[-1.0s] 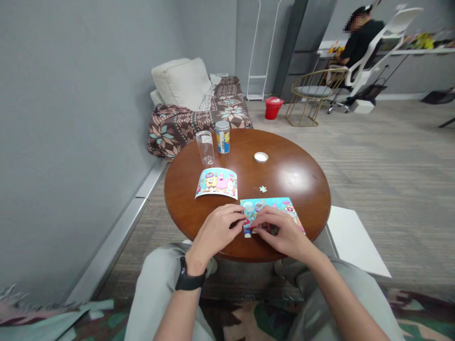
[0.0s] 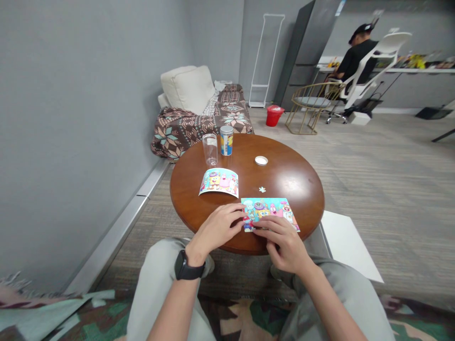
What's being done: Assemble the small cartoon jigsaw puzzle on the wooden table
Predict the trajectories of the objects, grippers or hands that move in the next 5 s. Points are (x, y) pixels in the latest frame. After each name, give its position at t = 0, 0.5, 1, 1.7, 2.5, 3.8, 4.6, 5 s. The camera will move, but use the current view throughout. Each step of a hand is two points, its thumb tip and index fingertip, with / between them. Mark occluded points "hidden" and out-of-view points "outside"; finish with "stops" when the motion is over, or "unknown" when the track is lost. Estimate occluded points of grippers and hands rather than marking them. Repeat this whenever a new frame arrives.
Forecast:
small light-colored jigsaw piece: (262, 189) (262, 189) (262, 189) (262, 189) (262, 189) (260, 191) (260, 224) (259, 226)
left hand: (243, 222)/(250, 216) (243, 221)/(250, 215) (243, 222)/(251, 219) (244, 221)/(250, 219) (245, 226)/(249, 213) (247, 232)/(248, 209) stops
right hand: (270, 239)/(253, 233) (256, 229)/(253, 221) (258, 230)/(253, 232) (260, 230)/(252, 231) (263, 190)/(264, 187) (263, 193)/(257, 192) (261, 223)/(261, 228) (261, 224)/(259, 229)

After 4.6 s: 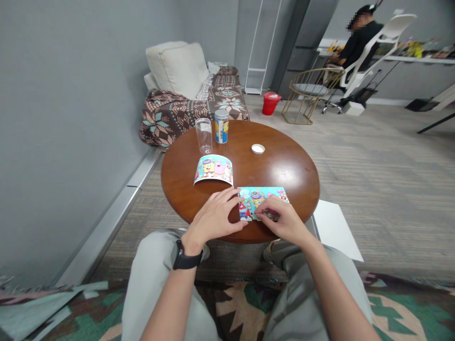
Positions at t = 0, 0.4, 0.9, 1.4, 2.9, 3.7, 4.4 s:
left hand: (245, 223)/(246, 201) (245, 223)/(246, 202) (245, 223)/(247, 201) (245, 223)/(247, 201) (263, 203)/(264, 190) (261, 210)/(265, 192) (261, 210)/(266, 203)
right hand: (258, 213)/(258, 217) (258, 214)/(256, 219) (258, 219)/(255, 215) (262, 216)/(258, 223) (281, 196)/(272, 195) (289, 191)/(281, 190) (279, 179)/(268, 180)

